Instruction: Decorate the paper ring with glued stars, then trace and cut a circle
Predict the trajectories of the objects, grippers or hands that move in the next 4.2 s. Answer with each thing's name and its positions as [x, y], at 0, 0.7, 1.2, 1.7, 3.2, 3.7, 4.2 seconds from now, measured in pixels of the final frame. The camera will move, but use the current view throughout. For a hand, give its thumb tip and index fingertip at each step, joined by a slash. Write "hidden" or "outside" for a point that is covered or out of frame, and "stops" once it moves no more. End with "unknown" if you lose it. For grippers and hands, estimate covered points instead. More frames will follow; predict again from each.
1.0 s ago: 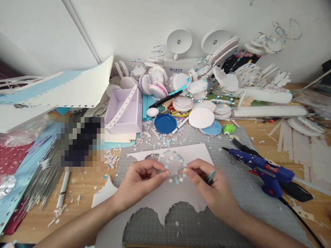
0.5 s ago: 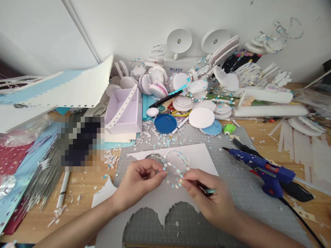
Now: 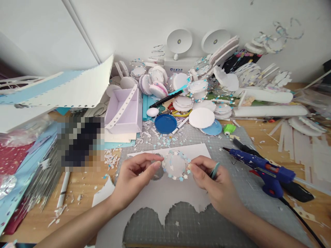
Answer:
paper spiral ring with stars: [176, 165] [170, 175] [171, 177] [171, 175] [167, 175] [167, 175] [170, 179]
teal tweezers: [215, 172] [225, 167] [224, 215] [250, 166] [215, 179] [202, 173] [209, 175]
left hand: [160, 163]/[162, 160] [174, 195]/[173, 161] [176, 199]/[176, 163] [175, 195]/[176, 160] unknown
right hand: [191, 165]/[189, 175] [233, 144]/[211, 163] [193, 197]/[183, 198] [256, 156]/[247, 157] [201, 154]/[210, 170] [177, 181]/[182, 185] [184, 176]/[186, 185]

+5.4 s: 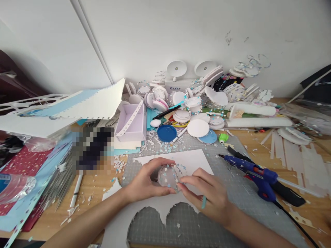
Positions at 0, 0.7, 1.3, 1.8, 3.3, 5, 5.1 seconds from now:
paper spiral ring with stars: [171, 177] [171, 177] [172, 178] [172, 179] [173, 179] [177, 174] [177, 174]
teal tweezers: [204, 202] [201, 198] [202, 202] [205, 207] [203, 170] [203, 165] [202, 165]
left hand: [175, 195]/[174, 164] [176, 195]/[175, 164] [175, 196]/[175, 164] [174, 195]/[176, 164] [176, 200]/[178, 165] [84, 142]/[87, 140] unknown
right hand: [183, 184]/[181, 183] [182, 184]/[181, 184] [183, 186]/[178, 185] [183, 192]/[177, 191] [184, 169]/[184, 181] [185, 164]/[185, 172] [185, 163]/[185, 172]

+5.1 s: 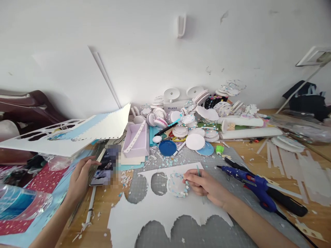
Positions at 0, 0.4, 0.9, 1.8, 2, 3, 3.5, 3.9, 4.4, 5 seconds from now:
paper spiral ring with stars: [178, 185] [172, 184] [170, 185] [170, 185] [171, 186] [192, 170] [196, 164] [197, 167] [179, 180] [179, 180]
teal tweezers: [200, 175] [197, 177] [195, 178] [195, 178] [195, 177] [205, 169] [204, 165] [206, 165] [201, 173] [200, 176]
thick white foam disc with pink knob: hidden hidden hidden hidden hidden hidden [202, 95] [194, 67] [153, 161] [166, 188]
paper spiral disc with blue and pink hearts: hidden hidden hidden hidden hidden hidden hidden [203, 66] [161, 161] [173, 189]
right hand: [184, 174]/[186, 183] [184, 174]/[186, 183] [184, 175]/[185, 184] [184, 175]/[186, 184] [184, 175]/[186, 184] [183, 171]/[185, 180] [182, 168]/[184, 178] [183, 168]/[184, 177] [185, 169]/[187, 171] [211, 178]/[209, 159]

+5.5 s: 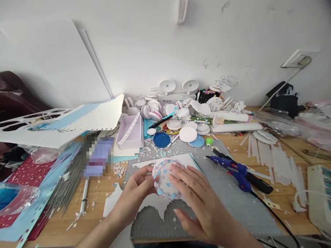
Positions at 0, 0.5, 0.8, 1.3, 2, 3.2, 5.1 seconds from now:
thick white foam disc with pink knob: [164, 176] [164, 180] [166, 181] [165, 197] [165, 207] [157, 192] hidden
paper spiral disc with blue and pink hearts: [170, 179] [173, 182] [177, 186] [179, 200] [181, 203] [180, 187] [221, 223]
left hand: [160, 175]/[160, 173] [160, 179]/[160, 177] [166, 185]/[163, 179] [166, 188]/[169, 176] [167, 203]/[171, 176] [159, 187]/[164, 163] [204, 212]/[209, 192]
right hand: [180, 206]/[170, 178] [190, 204]/[192, 175] [180, 213]/[191, 174] [170, 231]/[179, 175] [180, 213]/[175, 186] [178, 203]/[178, 186] unknown

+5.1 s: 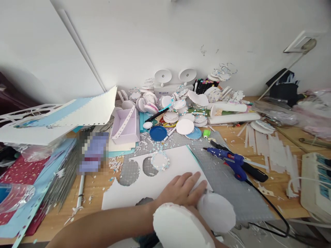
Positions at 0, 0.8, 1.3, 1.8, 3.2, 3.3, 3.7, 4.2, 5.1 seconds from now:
paper spiral ring with stars: [160, 161] [160, 161] [160, 161] [160, 161] [167, 156] [165, 164] [163, 165] [159, 164] [161, 150]
thick white foam disc with pink knob: hidden hidden [181, 176] [169, 182] [147, 159] [157, 165] [156, 165] [155, 167] [144, 160]
paper spiral disc with blue and pink hearts: [216, 211] [100, 199] hidden hidden hidden hidden hidden hidden hidden
left hand: [199, 202]/[205, 183] [110, 199]/[106, 218] unknown

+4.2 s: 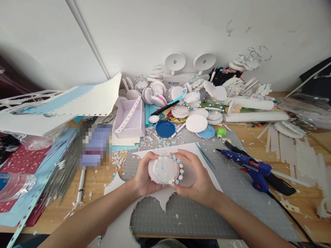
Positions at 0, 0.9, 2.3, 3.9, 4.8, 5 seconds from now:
paper spiral ring with stars: [168, 169] [173, 153] stops
thick white foam disc with pink knob: [161, 169] [149, 162] [141, 163] [163, 203] [188, 197] [186, 198]
flat white circle: [197, 123] [196, 123] [189, 140] stops
black utility knife: [274, 180] [274, 180] [274, 180] [252, 187] [225, 194] [222, 194]
left hand: [159, 156]/[175, 160] [141, 144]/[164, 150] [129, 145]/[159, 148] [141, 222]/[183, 165] [110, 138]/[90, 130] [109, 138]/[90, 128]
right hand: [175, 184]/[178, 153] [195, 148]/[194, 132] [217, 174]/[211, 167] [230, 202]/[227, 181] [205, 196]/[207, 181] [203, 196]/[206, 180]

